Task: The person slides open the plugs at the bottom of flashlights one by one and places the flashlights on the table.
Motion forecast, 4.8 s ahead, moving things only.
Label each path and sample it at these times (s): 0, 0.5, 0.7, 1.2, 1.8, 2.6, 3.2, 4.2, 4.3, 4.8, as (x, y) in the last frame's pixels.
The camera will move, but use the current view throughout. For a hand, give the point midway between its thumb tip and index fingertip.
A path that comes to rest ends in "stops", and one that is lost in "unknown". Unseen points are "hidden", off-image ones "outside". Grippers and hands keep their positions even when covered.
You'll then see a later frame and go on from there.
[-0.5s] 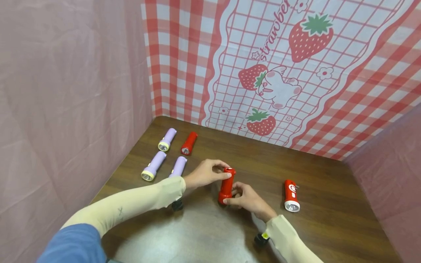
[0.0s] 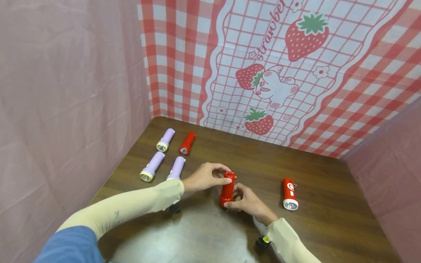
left hand: (234, 176) (236, 180) (236, 181) (236, 185) (239, 188) (239, 184) stops

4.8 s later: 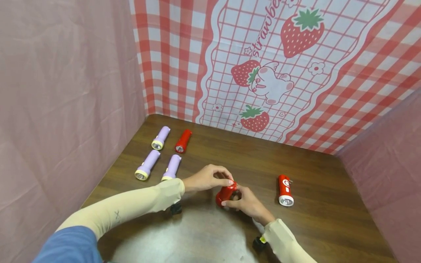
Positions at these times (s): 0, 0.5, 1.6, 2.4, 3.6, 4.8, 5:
plain red flashlight: (226, 193) (226, 193) (226, 193) (226, 193) (223, 187) (231, 181) (234, 181)
left hand: (236, 182) (236, 182) (237, 182) (233, 186) (229, 173) (237, 165) (241, 165)
right hand: (228, 198) (228, 197) (227, 198) (227, 198) (226, 198) (235, 192) (237, 192)

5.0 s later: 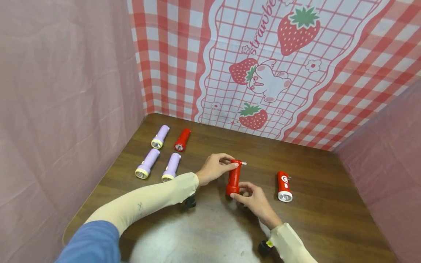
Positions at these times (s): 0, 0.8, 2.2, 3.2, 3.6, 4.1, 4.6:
plain red flashlight: (234, 178) (247, 177) (263, 178) stops
left hand: (240, 162) (254, 162) (268, 165) (269, 166) stops
right hand: (237, 189) (250, 188) (267, 188) (271, 187) stops

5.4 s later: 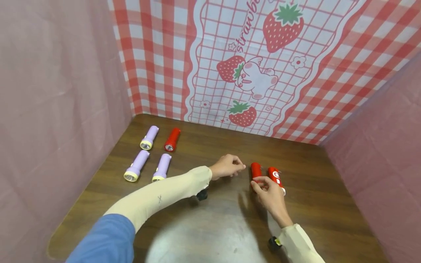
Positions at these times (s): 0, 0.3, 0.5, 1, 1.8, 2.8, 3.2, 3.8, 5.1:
left hand: (248, 168) (242, 175) (238, 180) (231, 187) (209, 169) (175, 145) (169, 143) (165, 146) (169, 153)
right hand: (256, 181) (248, 183) (245, 185) (239, 188) (223, 185) (196, 182) (186, 183) (175, 182) (164, 178)

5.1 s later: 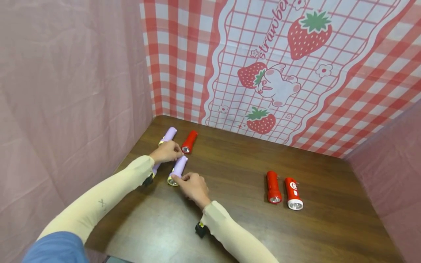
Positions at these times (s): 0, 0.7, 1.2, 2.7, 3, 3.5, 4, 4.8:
lavender flashlight with yellow rim: (178, 170) (178, 170) (177, 170) (201, 171) (208, 173) (219, 177) (225, 180) (229, 181)
left hand: (186, 155) (188, 155) (188, 155) (208, 155) (214, 158) (224, 161) (231, 164) (235, 165)
right hand: (180, 179) (180, 180) (180, 180) (205, 182) (212, 185) (222, 188) (229, 192) (232, 193)

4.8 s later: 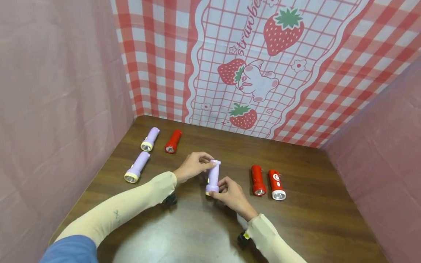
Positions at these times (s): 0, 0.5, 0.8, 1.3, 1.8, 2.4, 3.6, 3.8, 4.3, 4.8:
lavender flashlight with yellow rim: (213, 178) (213, 177) (213, 178) (214, 183) (214, 189) stops
left hand: (219, 162) (219, 162) (219, 163) (221, 170) (221, 181) (221, 182) (222, 178) stops

